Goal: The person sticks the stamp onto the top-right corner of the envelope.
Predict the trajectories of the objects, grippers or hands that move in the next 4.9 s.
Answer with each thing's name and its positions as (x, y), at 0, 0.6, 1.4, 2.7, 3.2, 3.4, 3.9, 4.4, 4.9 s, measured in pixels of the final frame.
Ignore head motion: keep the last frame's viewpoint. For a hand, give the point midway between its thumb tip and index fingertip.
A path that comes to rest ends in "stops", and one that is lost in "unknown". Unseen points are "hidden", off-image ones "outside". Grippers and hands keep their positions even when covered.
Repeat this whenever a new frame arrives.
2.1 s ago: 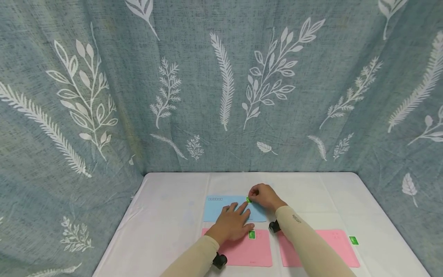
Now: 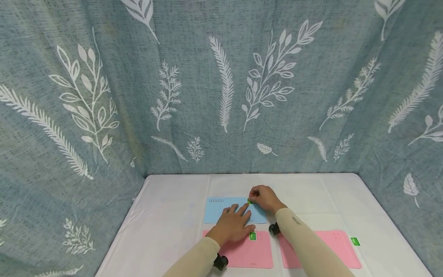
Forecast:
right hand: (240, 197) (241, 196) (243, 194) (278, 207) (311, 209) (323, 209) (342, 218) (343, 228) (343, 231)

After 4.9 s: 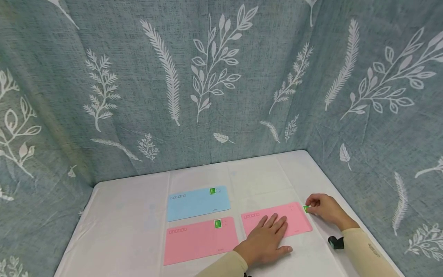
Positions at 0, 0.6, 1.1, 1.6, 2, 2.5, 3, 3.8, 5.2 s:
green postage stamp: (307, 209) (306, 208) (306, 207) (294, 206) (289, 207) (287, 208) stops
right hand: (295, 206) (295, 204) (294, 200) (284, 200) (279, 201) (277, 202) stops

